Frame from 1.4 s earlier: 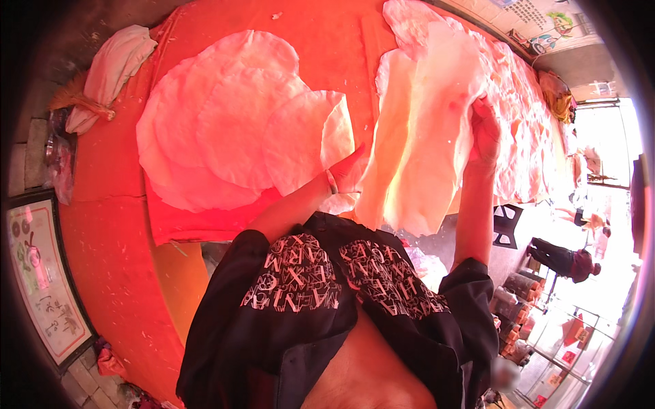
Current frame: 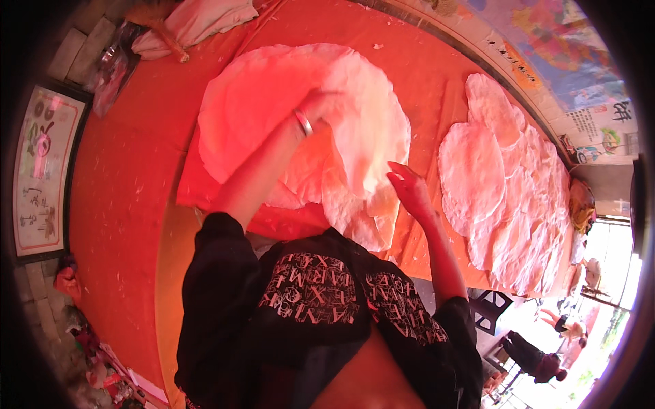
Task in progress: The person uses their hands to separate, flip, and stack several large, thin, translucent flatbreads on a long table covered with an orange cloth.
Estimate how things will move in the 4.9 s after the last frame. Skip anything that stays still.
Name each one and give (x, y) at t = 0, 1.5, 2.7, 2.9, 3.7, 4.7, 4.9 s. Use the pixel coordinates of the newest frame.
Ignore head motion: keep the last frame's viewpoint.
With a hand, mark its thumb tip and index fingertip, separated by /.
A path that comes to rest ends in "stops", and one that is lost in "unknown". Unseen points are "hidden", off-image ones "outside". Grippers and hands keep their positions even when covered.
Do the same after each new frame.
large thin round flatbread: (363, 133) (325, 173) hidden hidden hidden hidden hidden
large thin round flatbread: hidden (335, 120) (311, 129) stops
large thin round flatbread: (471, 176) (471, 176) (471, 176) (473, 174) (476, 204) (487, 200) (529, 188)
left hand: (341, 99)/(348, 102) (261, 107)/(261, 109) (374, 216)/(372, 212) (379, 216)/(377, 213) (429, 191)/(435, 193) (409, 204)/(411, 200) (398, 194)/(402, 192)
right hand: (389, 178)/(391, 166) (413, 140)/(411, 132) (471, 207)/(478, 213) (470, 205)/(477, 214) (495, 226)/(499, 220) (507, 205)/(505, 198) (550, 195)/(547, 184)

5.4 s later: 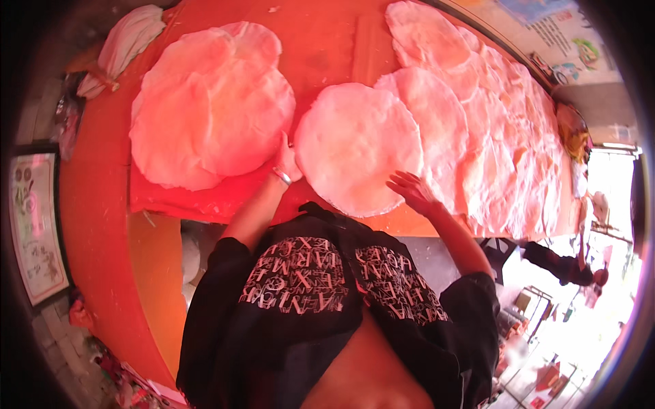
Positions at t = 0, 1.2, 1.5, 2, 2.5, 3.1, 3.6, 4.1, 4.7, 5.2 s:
large thin round flatbread: (358, 148) (229, 79) (229, 79) (229, 79) hidden hidden hidden hidden hidden hidden
large thin round flatbread: (430, 118) (421, 115) (421, 115) (364, 107) (225, 99) (227, 105) stops
large thin round flatbread: hidden (452, 178) (452, 178) (452, 178) (452, 178) (459, 181) (447, 180) (397, 174) (446, 158) (453, 96)
left hand: (292, 131)/(320, 134) (297, 157)/(303, 158) (336, 130)/(338, 136) (322, 83)/(326, 79) (185, 166)/(188, 166) (218, 130)/(211, 125) (353, 159)/(353, 150) (354, 157)/(360, 161) (321, 142)/(325, 137) (297, 133)/(306, 130)
right hand: (407, 191)/(389, 179) (382, 143)/(392, 132) (395, 151)/(390, 145) (371, 179)/(377, 166) (412, 163)/(425, 155) (413, 180)/(425, 163) (401, 166)/(401, 164) (362, 166)/(355, 165) (473, 158)/(470, 153) (416, 128)/(408, 119)

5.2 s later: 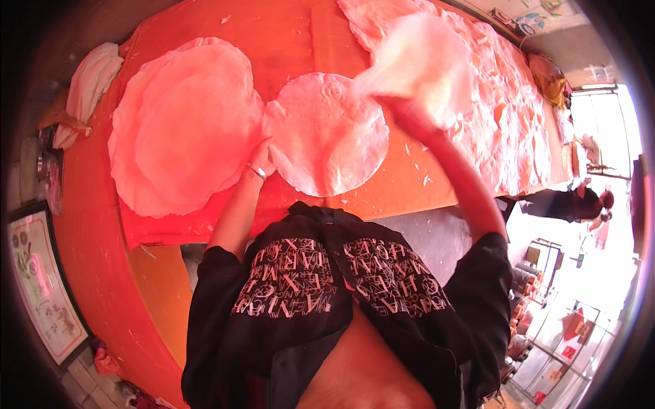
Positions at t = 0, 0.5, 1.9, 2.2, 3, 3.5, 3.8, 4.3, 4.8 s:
large thin round flatbread: (420, 66) (327, 128) (177, 85) (177, 85) (177, 85) (177, 85) (177, 85) (177, 85) hidden
large thin round flatbread: (374, 15) (374, 15) (374, 15) (383, 10) (315, 102) (349, 24) (314, 110) (244, 52) (137, 124)
large thin round flatbread: (416, 53) (416, 53) (416, 53) (416, 53) (390, 124) (388, 126) (388, 126) (388, 126) (349, 128)
left hand: (273, 136)/(281, 130) (283, 133)/(288, 127) (271, 153)/(273, 155) (271, 155)/(273, 157) (287, 134)/(290, 122) (271, 142)/(279, 135) (266, 134)/(277, 126) (228, 47)/(228, 42) (176, 135)/(185, 131)
right hand: (388, 106)/(379, 99) (370, 181)/(355, 167) (369, 45)/(370, 28) (373, 44)/(368, 35) (306, 163)/(315, 123) (424, 49)/(402, 36) (373, 154)/(355, 140) (363, 170)/(372, 142) (360, 170)/(371, 143)

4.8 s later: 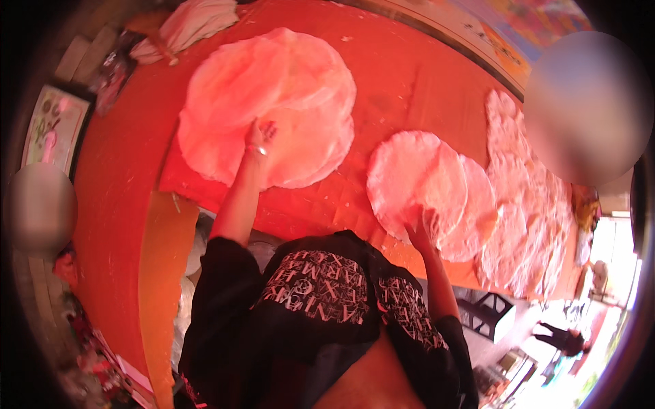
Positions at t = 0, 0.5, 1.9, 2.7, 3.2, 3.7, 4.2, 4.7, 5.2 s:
large thin round flatbread: (244, 87) (266, 86) (266, 86) (266, 86) (266, 86) hidden hidden hidden hidden
large thin round flatbread: (416, 186) (425, 185) (415, 190) (463, 159) (398, 188) (310, 100) (300, 104) stops
large thin round flatbread: (475, 208) (475, 208) (475, 208) (475, 208) (475, 208) (475, 208) (447, 203) (412, 218) (412, 217)
left hand: (262, 117)/(270, 118) (369, 174)/(372, 182) (373, 180)/(372, 184) (349, 177)/(355, 178) (360, 171)/(365, 171) (245, 107)/(244, 108) (369, 188)/(368, 189) (401, 183)/(411, 188) (391, 194)/(394, 191)
right hand: (403, 225)/(421, 206) (393, 218)/(396, 206) (368, 190)/(370, 187) (447, 191)/(441, 176) (408, 237)/(412, 220) (417, 222)/(434, 209) (423, 212)/(432, 195) (398, 202)/(421, 188) (428, 198)/(422, 193)

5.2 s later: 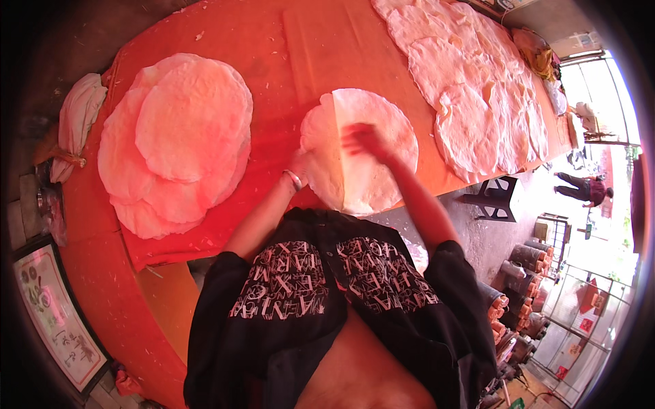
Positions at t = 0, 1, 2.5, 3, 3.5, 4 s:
large thin round flatbread: (366, 150) (300, 143) (191, 140) stops
large thin round flatbread: (466, 130) (466, 130) (466, 130) (472, 132) (447, 136) (442, 140)
left hand: (318, 148)/(321, 142) (273, 129)/(279, 121) (307, 150)/(303, 137) (332, 156)/(324, 143) (395, 114)/(402, 117) (415, 137)/(401, 127)
right hand: (356, 131)/(349, 128) (337, 179)/(333, 158) (399, 142)/(415, 127) (437, 143)/(440, 135) (416, 160)/(418, 137) (422, 105)/(421, 105)

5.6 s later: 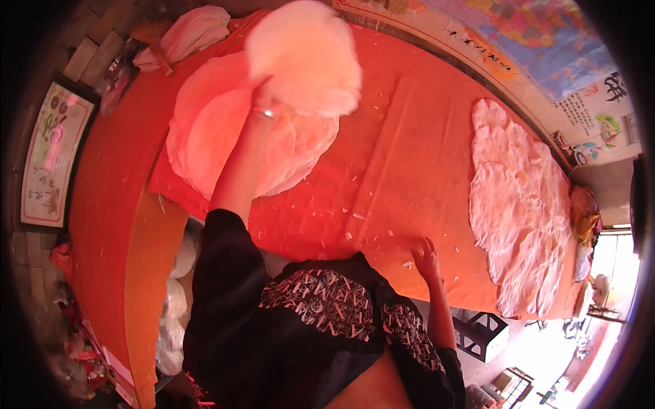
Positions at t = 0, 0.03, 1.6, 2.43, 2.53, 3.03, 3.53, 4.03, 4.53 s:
large thin round flatbread: (304, 59) (289, 59) (270, 85) (270, 85) (270, 85) (270, 85) (270, 85) (270, 85) hidden
large thin round flatbread: (494, 207) (494, 207) (452, 225) (516, 198) (525, 191) (421, 219) (390, 187) (208, 106) (254, 104)
left hand: (274, 82)/(280, 82) (265, 88)/(270, 88) (417, 218)/(416, 219) (368, 196)/(369, 197) (364, 194)/(366, 196) (365, 185)/(380, 191) (358, 150)/(362, 144) (216, 127)/(218, 125) (373, 202)/(373, 207)
right hand: (413, 249)/(423, 235) (410, 251)/(421, 236) (424, 242)/(425, 239) (556, 203)/(554, 198) (563, 196)/(558, 192) (403, 264)/(398, 251) (397, 251)/(400, 229) (408, 241)/(411, 231) (449, 188)/(457, 181)

